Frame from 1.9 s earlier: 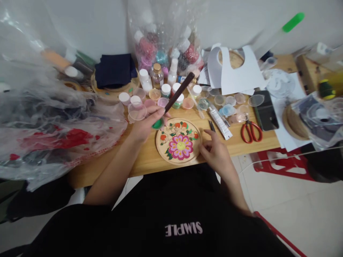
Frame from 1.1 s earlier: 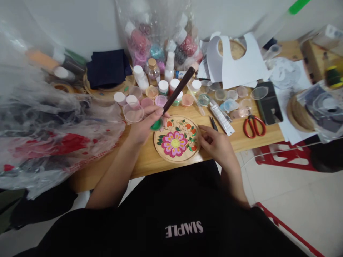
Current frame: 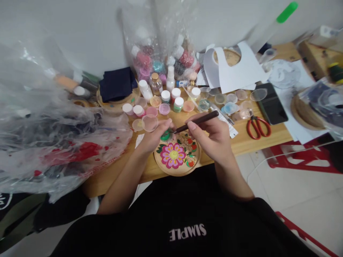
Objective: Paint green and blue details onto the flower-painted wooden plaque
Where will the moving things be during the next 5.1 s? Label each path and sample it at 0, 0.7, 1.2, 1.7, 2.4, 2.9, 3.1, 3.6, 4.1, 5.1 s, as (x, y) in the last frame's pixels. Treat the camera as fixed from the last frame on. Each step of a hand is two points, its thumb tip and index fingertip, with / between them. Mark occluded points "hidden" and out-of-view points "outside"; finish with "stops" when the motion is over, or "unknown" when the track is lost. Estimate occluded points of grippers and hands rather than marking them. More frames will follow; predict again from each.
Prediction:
dark-handled palette knife: (192, 124) (194, 135) (193, 135) (195, 131) (197, 128) (197, 128) (195, 127) (198, 127) (201, 128) (219, 144)
left hand: (169, 118)/(174, 132) (154, 117)/(171, 132) (156, 118)/(173, 131) (160, 120)/(174, 132) (159, 122)/(174, 133) (161, 122)/(175, 132) (163, 123)/(176, 133) (161, 122)/(174, 134) stops
right hand: (187, 123)/(185, 126) (188, 138)/(185, 135) (187, 138)/(185, 134) (190, 129)/(189, 130) (196, 123)/(196, 127) (194, 123)/(194, 126) (193, 122)/(193, 125) (196, 120)/(196, 125) (201, 121)/(201, 125) (223, 139)/(223, 142)

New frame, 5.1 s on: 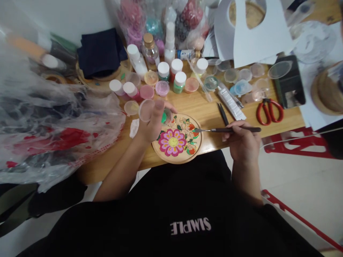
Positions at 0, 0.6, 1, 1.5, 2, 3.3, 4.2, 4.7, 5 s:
right hand: (231, 125)/(230, 128) (226, 129)/(226, 130) (226, 129)/(226, 131) (228, 130)/(228, 131) (230, 129)/(228, 130) (230, 129)/(229, 131) (224, 131)/(223, 132) stops

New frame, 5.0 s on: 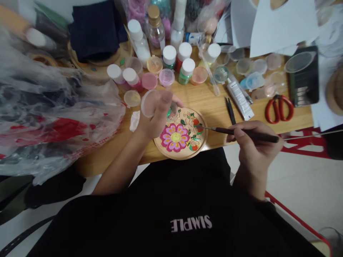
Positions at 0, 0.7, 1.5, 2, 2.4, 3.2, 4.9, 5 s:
left hand: (167, 96)/(182, 112) (163, 93)/(184, 111) (163, 93)/(181, 112) (152, 104)/(183, 112) (162, 94)/(184, 111) (164, 95)/(184, 111) (170, 87)/(182, 111) (170, 87)/(182, 112)
right hand: (232, 129)/(231, 130) (231, 128)/(230, 131) (231, 128)/(231, 131) (234, 128)/(233, 131) (233, 130)/(231, 132) (228, 131)/(219, 133) stops

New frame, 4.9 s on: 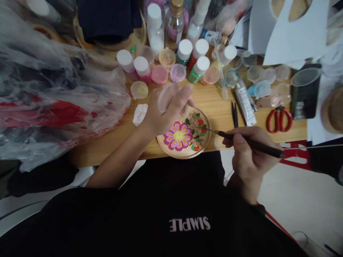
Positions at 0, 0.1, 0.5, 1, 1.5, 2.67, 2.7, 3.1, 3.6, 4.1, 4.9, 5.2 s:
dark-handled palette knife: (240, 140) (244, 141) (242, 141) (240, 140) (240, 141) (260, 137) (265, 138) (229, 123) (233, 121) (225, 114) stops
left hand: (190, 82)/(192, 110) (191, 82)/(192, 111) (191, 84)/(191, 111) (193, 85)/(192, 113) (192, 85)/(192, 111) (195, 86)/(194, 113) (194, 84)/(194, 113) (190, 87)/(194, 114) (192, 90)/(196, 115) (194, 91)/(196, 115) stops
right hand: (235, 135)/(225, 137) (237, 135)/(227, 137) (236, 134)/(226, 136) (234, 134)/(225, 136) (234, 135)/(224, 136) (262, 131)/(252, 134) (268, 131)/(257, 136) (226, 124)/(223, 118) (234, 115)/(226, 116) (229, 104)/(222, 112) (234, 105)/(226, 112) (232, 107)/(226, 112)

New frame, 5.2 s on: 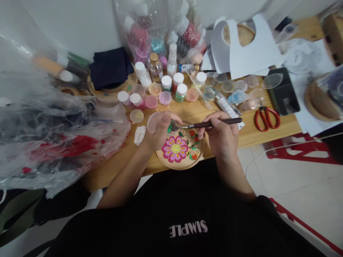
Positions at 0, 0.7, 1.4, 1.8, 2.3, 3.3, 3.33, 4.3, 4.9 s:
dark-handled palette knife: (207, 124) (208, 125) (228, 140) (226, 140) (228, 140) (228, 136) (228, 135) (210, 130) (215, 131)
left hand: (170, 113)/(182, 129) (170, 113)/(182, 129) (162, 120)/(182, 128) (169, 113)/(181, 129) (166, 116)/(183, 128) (162, 116)/(182, 127) (164, 115)/(182, 127) (171, 114)/(182, 128) (170, 112)/(182, 128)
right hand: (209, 118)/(205, 123) (209, 116)/(206, 122) (229, 135)/(227, 138) (227, 138)/(225, 138) (228, 137)/(226, 138) (235, 130)/(231, 135) (237, 129)/(232, 134) (210, 126)/(202, 129) (216, 124)/(207, 129)

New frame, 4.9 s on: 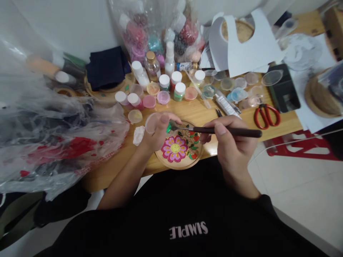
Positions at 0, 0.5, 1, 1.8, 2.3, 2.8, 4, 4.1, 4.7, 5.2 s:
dark-handled palette knife: (213, 131) (210, 130) (231, 133) (227, 139) (226, 139) (227, 139) (227, 139) (228, 139) (225, 139) (224, 139)
left hand: (167, 112)/(181, 128) (159, 116)/(181, 128) (161, 117)/(181, 128) (167, 115)/(179, 129) (159, 115)/(182, 127) (156, 119)/(182, 127) (158, 123)/(183, 127) (158, 123)/(183, 127) (165, 113)/(182, 129) (168, 112)/(181, 129)
right hand: (215, 123)/(205, 129) (211, 123)/(204, 130) (239, 124)/(232, 132) (228, 134)/(225, 138) (229, 134)/(225, 138) (229, 133)/(225, 138) (229, 134)/(226, 138) (230, 133)/(226, 137) (227, 133)/(224, 138) (226, 134)/(223, 138)

